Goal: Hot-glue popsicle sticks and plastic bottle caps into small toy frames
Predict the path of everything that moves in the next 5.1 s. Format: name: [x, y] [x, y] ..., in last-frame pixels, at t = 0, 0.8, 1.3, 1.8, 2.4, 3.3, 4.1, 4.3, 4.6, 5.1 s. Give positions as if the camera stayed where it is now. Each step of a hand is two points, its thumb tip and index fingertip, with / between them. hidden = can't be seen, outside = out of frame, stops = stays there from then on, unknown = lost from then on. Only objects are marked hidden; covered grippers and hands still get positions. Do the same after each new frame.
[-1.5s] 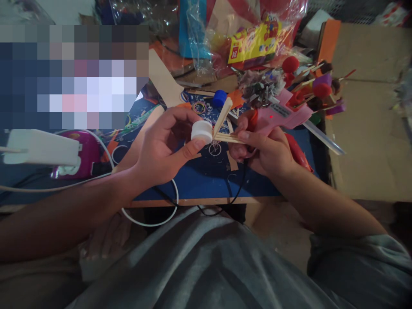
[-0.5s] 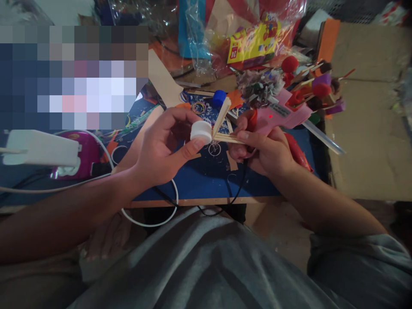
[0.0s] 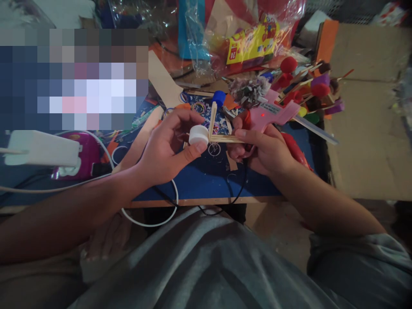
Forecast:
popsicle stick frame with white cap: [211, 136] [202, 145] [201, 145] [200, 144] [214, 164] [205, 177] stops
pink hot glue gun: [263, 111] [254, 117] [256, 119] [256, 122] [267, 125] [250, 131] [247, 131] [244, 132] [233, 134] [236, 131]
left hand: [213, 154]/[199, 129] [212, 152]/[201, 145] [207, 149]/[201, 145] [209, 153]/[202, 142] [220, 167]/[216, 151] [216, 168]/[204, 166] stops
right hand: [228, 132]/[237, 130] [233, 129]/[229, 139] [225, 144]/[228, 138] [224, 137]/[231, 151] [232, 143]/[235, 153] [208, 163]/[224, 148] [211, 154]/[222, 150] [212, 153]/[222, 151] [215, 153]/[224, 157] [211, 156]/[219, 148]

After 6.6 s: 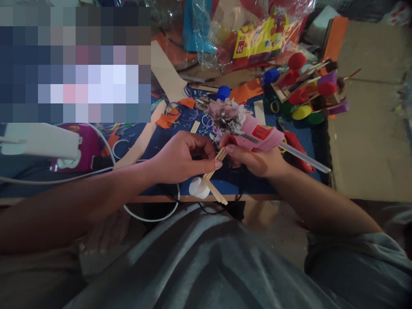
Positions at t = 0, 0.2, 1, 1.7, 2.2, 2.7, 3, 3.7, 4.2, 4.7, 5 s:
pink hot glue gun: [246, 128] [244, 128] [245, 127] [249, 124] [246, 126] [243, 127] [249, 121] [247, 130] [238, 135] [262, 123] [248, 131]
right hand: [219, 147]/[217, 149] [215, 151]/[221, 152] [211, 154]/[221, 154] [221, 147]/[221, 146] [214, 147]/[217, 150] [209, 150]/[221, 152] [216, 134]/[229, 146] [217, 148]/[226, 150] [218, 150]/[229, 153] [222, 139]/[228, 140] [215, 148]/[225, 149]

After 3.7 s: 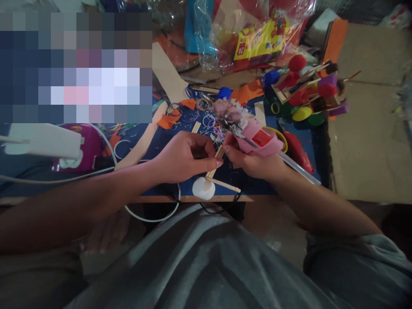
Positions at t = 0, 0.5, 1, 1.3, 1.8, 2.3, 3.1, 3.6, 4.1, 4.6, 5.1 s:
popsicle stick frame with white cap: [210, 177] [208, 176] [210, 174] [210, 176] [211, 178] [211, 177] [212, 181] [208, 177] [210, 174] [210, 170] [204, 161]
pink hot glue gun: [248, 130] [239, 135] [263, 124] [249, 131] [242, 133] [249, 133] [231, 140] [241, 131] [267, 113] [274, 107] [281, 68]
left hand: [222, 168]/[209, 165] [219, 166]/[209, 164] [219, 163]/[208, 161] [219, 163]/[208, 162] [220, 167]/[210, 166] [220, 164]/[208, 164] [217, 167]/[209, 169] [219, 164]/[208, 162] [224, 166]/[209, 163] [228, 161]/[209, 157] [222, 151]/[209, 151]
right hand: [218, 148]/[227, 151] [219, 150]/[230, 153] [223, 139]/[229, 141] [216, 149]/[226, 150] [218, 144]/[230, 148] [222, 149]/[227, 150] [221, 157]/[235, 155] [219, 145]/[238, 150] [234, 122]/[235, 135] [232, 124]/[233, 128] [228, 100]/[246, 99]

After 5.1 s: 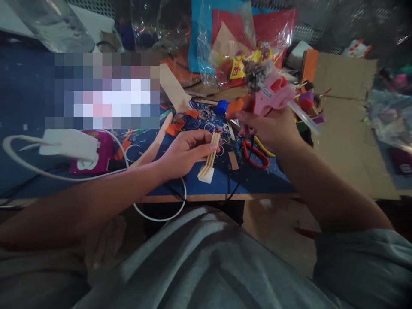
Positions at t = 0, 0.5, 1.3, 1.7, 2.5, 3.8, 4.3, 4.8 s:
popsicle stick frame with white cap: [209, 160] [206, 160] [211, 173] [210, 172] [206, 164] [201, 170] [198, 173] [198, 173]
pink hot glue gun: [268, 88] [241, 79] [260, 118] [270, 105] [261, 122] [262, 132] [260, 134] [261, 136]
blue bottle cap: [222, 107] [222, 105] [224, 143] [223, 140] [212, 125] [220, 131] [219, 132] [218, 134]
left hand: [224, 151]/[213, 152] [232, 150]/[210, 154] [234, 163]/[219, 167] [226, 156]/[217, 162] [223, 147]/[210, 152] [228, 156]/[210, 160] [226, 162]/[212, 162] [223, 165]/[211, 163]
right hand: [227, 110]/[241, 110] [214, 105]/[236, 97] [227, 151]/[238, 139] [254, 118]/[241, 137] [243, 136]/[242, 146] [241, 156]/[244, 145] [237, 157]/[234, 144] [237, 157]/[236, 146]

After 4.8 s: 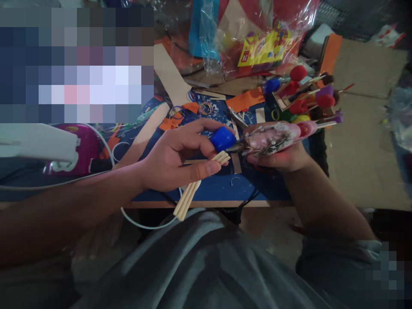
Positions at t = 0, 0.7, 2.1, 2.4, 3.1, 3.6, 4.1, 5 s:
left hand: [226, 177]/[211, 171] [223, 178]/[210, 170] [223, 179]/[212, 169] [222, 176]/[211, 169] [221, 173]/[210, 168] [222, 177]/[211, 168] [220, 170]/[212, 168] [223, 170]/[213, 167]
right hand: [242, 162]/[241, 150] [241, 163]/[242, 149] [244, 164]/[244, 152] [246, 165]/[244, 149] [245, 164]/[245, 153] [244, 164]/[247, 157] [244, 165]/[242, 154] [246, 163]/[246, 150]

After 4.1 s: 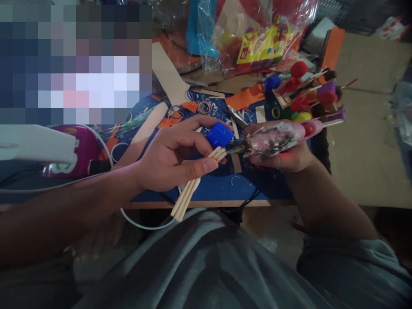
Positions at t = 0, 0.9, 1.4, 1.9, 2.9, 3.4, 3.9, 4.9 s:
popsicle stick frame with white cap: [192, 185] [196, 183] [199, 182] [201, 186] [205, 193] [206, 193] [199, 185] [195, 189]
pink hot glue gun: [276, 139] [277, 138] [283, 128] [286, 121] [275, 123] [270, 125] [308, 122] [285, 135]
blue bottle cap: [220, 136] [219, 135] [217, 131] [226, 145] [233, 155] [230, 153] [223, 141] [223, 145]
left hand: [218, 170]/[210, 168] [222, 170]/[211, 167] [221, 164]/[207, 163] [226, 181]/[216, 173] [230, 197]/[225, 185] [227, 194]/[229, 183] [228, 181]/[215, 173] [218, 185]/[217, 176]
right hand: [243, 165]/[241, 154] [246, 163]/[246, 149] [244, 155]/[255, 149] [238, 160]/[240, 147] [236, 165]/[228, 144] [229, 166]/[224, 146] [263, 157]/[252, 132] [248, 156]/[243, 146]

